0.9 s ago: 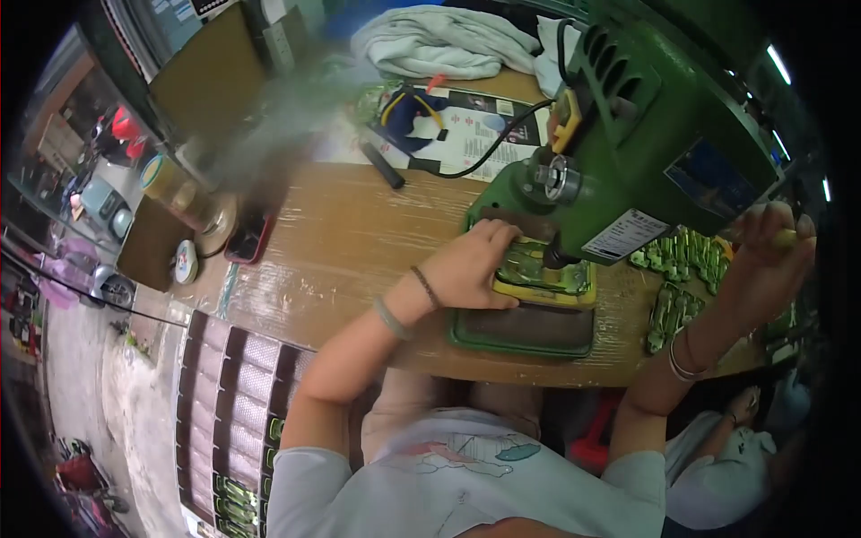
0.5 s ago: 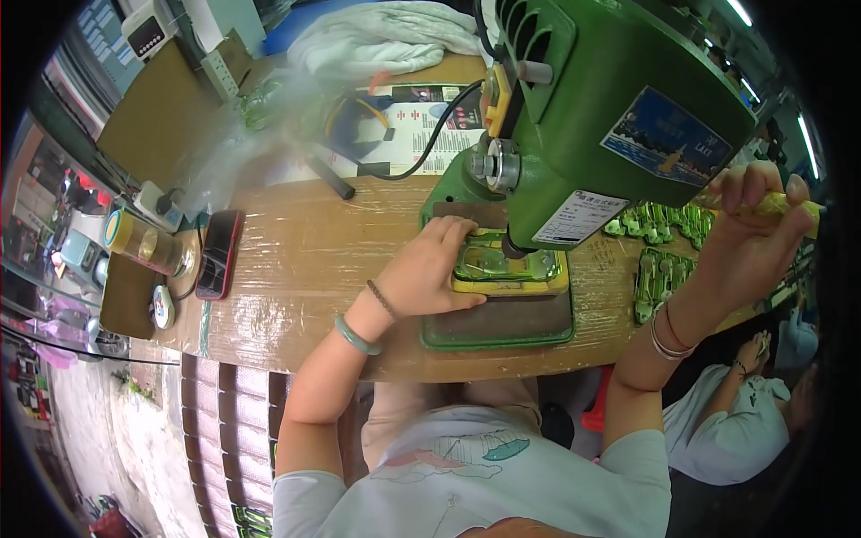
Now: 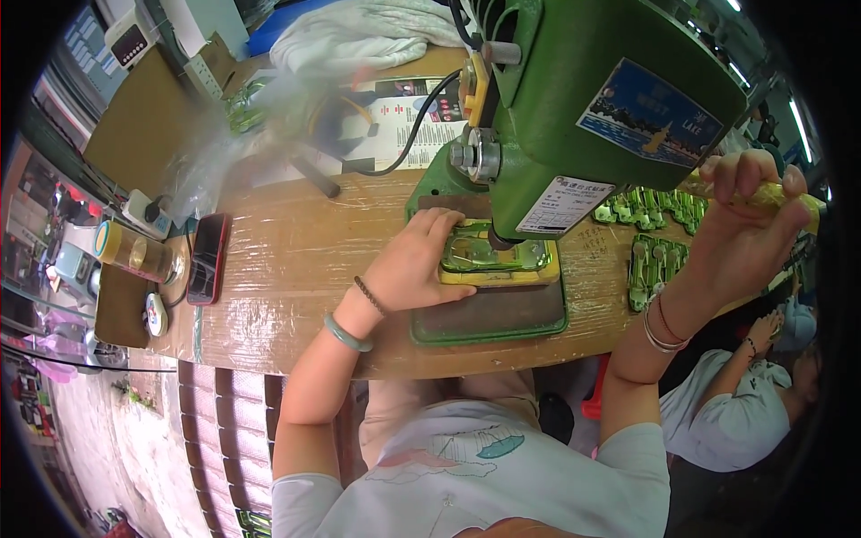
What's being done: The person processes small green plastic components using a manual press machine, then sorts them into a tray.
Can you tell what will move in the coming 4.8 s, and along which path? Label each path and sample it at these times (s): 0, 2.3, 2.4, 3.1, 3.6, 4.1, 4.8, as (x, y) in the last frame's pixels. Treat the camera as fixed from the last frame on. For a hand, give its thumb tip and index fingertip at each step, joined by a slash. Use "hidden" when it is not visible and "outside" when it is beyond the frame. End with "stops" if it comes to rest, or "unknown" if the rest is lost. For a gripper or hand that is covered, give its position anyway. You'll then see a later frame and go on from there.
green toy car shell: (495, 253) (505, 246) (549, 241) (723, 288) hidden hidden (726, 282)
green toy car shell: hidden hidden hidden hidden hidden (251, 496) (297, 453)
yellow holding jig: (499, 268) (496, 265) (494, 260) (489, 250) stops
left hand: (468, 288)/(457, 217) (454, 286)/(451, 217) (451, 286)/(449, 216) (450, 286)/(444, 214) (339, 354)/(320, 330) (258, 481)/(258, 489) (194, 451)/(195, 442)
right hand: (806, 228)/(780, 177) (543, 224)/(554, 228) (574, 212)/(582, 213) (731, 301)/(732, 307) (711, 296)/(717, 294) (614, 314)/(629, 295) (477, 391)/(485, 379)

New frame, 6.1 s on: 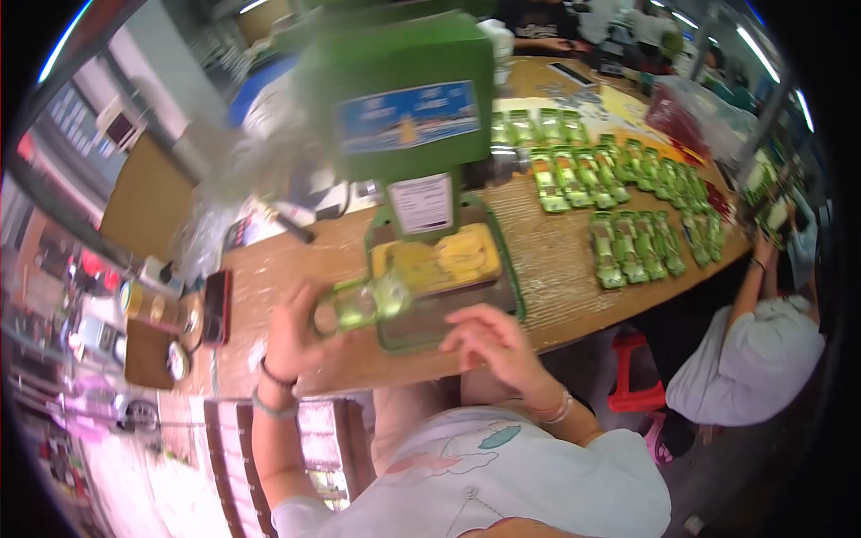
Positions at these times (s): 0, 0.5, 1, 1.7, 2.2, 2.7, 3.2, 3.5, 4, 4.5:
green toy car shell: (361, 304) (424, 258) (436, 263) stops
yellow holding jig: (439, 262) (439, 262) (444, 275) (449, 277) stops
press lever with yellow handle: hidden hidden hidden hidden hidden hidden outside (643, 124) (661, 171) (662, 150)
left hand: (353, 334)/(332, 291) (410, 281)/(399, 236) (428, 293)/(412, 237) (434, 296)/(414, 229) (420, 287)/(407, 236) (431, 301)/(410, 229) (429, 298)/(413, 237) (425, 297)/(408, 237) stops
right hand: (464, 331)/(450, 319) (499, 243)/(501, 237) (480, 239)/(493, 235) (516, 176)/(508, 183) (485, 246)/(499, 244) (514, 177)/(514, 186) outside (717, 130)/(652, 98) (726, 206)/(669, 161) (726, 176)/(677, 145)

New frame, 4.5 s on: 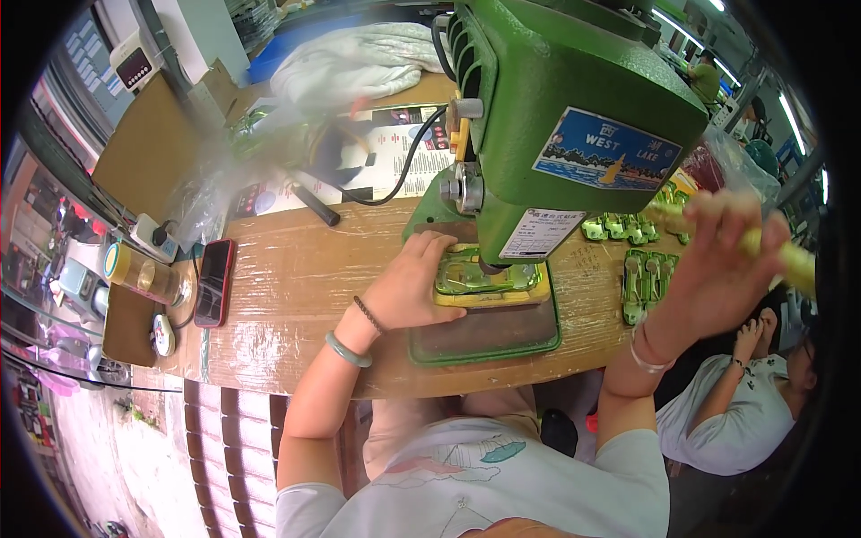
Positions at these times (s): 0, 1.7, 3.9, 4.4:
green toy car shell: (487, 276) (504, 271) hidden hidden
yellow holding jig: (491, 289) (507, 283) (491, 271) (491, 271)
left hand: (459, 310)/(453, 239) (474, 309)/(472, 243) (224, 489)/(224, 492) (306, 507)/(315, 521)
right hand: (789, 282)/(763, 243) (576, 80)/(566, 78) (597, 308)/(595, 299) (588, 296)/(587, 287)

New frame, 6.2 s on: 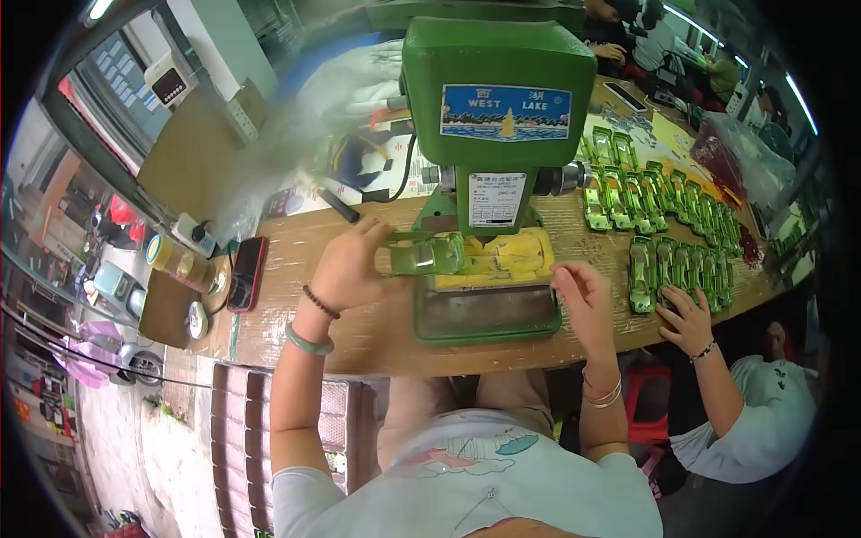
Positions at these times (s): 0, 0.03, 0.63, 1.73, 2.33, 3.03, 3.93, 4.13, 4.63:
green toy car shell: (421, 254) (427, 252) (490, 255) (477, 248) (476, 247) (465, 251) (468, 247) (466, 248) (479, 255)
press lever with yellow handle: hidden hidden hidden (703, 93) (709, 230) (715, 177) (699, 256) (688, 278) hidden
left hand: (406, 278)/(395, 232) (413, 277)/(402, 230) (480, 289)/(472, 228) (481, 292)/(466, 229) (482, 291)/(468, 229) (473, 291)/(465, 231) (464, 293)/(456, 232) (463, 293)/(454, 232) (457, 293)/(452, 233)
right hand: (558, 274)/(550, 270) (557, 268)/(552, 265) (542, 248)/(555, 247) (722, 88)/(680, 77) (748, 267)/(713, 222) (752, 194)/(715, 162) (734, 295)/(706, 245) (713, 327)/(694, 274) (573, 55)/(556, 59)

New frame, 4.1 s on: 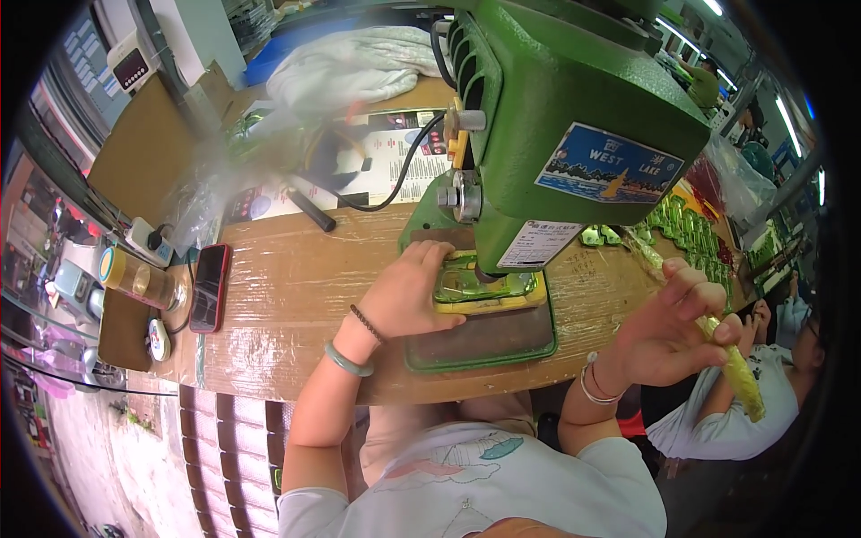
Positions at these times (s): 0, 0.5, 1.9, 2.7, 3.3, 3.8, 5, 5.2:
green toy car shell: (484, 284) (483, 284) (680, 290) hidden hidden (687, 290) stops
green toy car shell: hidden hidden hidden (313, 480) (348, 413) (455, 373) (483, 281) (485, 282)
yellow holding jig: (490, 297) (484, 294) (488, 281) (476, 276) (476, 276) (476, 276) (487, 291) (490, 294)
left hand: (458, 316)/(449, 249) (451, 316)/(446, 250) (445, 316)/(444, 248) (286, 456)/(286, 475) (326, 404)/(351, 408) (440, 402)/(415, 338) (467, 318)/(456, 244) (466, 319)/(457, 240)
right hand: (726, 373)/(716, 324) (603, 70)/(582, 70) (686, 302)/(688, 303) (659, 289)/(661, 285) (454, 427)/(445, 394) (492, 348)/(477, 334) (553, 242)/(559, 241) (561, 195)/(553, 191)

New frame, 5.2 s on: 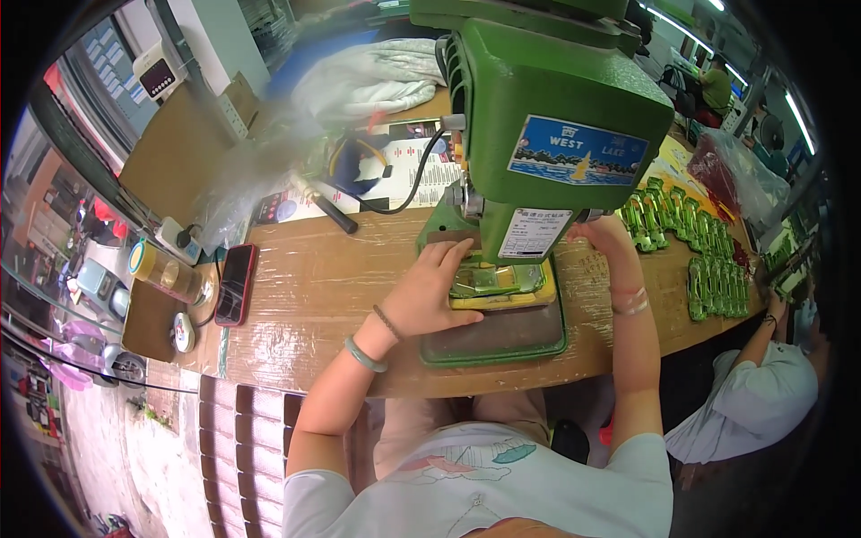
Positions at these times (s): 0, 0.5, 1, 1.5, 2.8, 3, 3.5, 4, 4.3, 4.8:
green toy car shell: (496, 280) (496, 281) (496, 281) (496, 280) (507, 279) (506, 280) (507, 277) (507, 275) (506, 276) (537, 261)
press lever with yellow handle: hidden (738, 122) (738, 239) (742, 226) (736, 231) (737, 231) (695, 316) hidden hidden hidden
right hand: (571, 198)/(564, 194) (743, 114)/(709, 99) (771, 265)/(739, 236) (768, 239)/(739, 214) (763, 241)/(738, 214) (762, 243)/(738, 214) (717, 351)/(705, 318) (608, 76)/(591, 68) (569, 203)/(561, 203) (572, 235)/(576, 229)

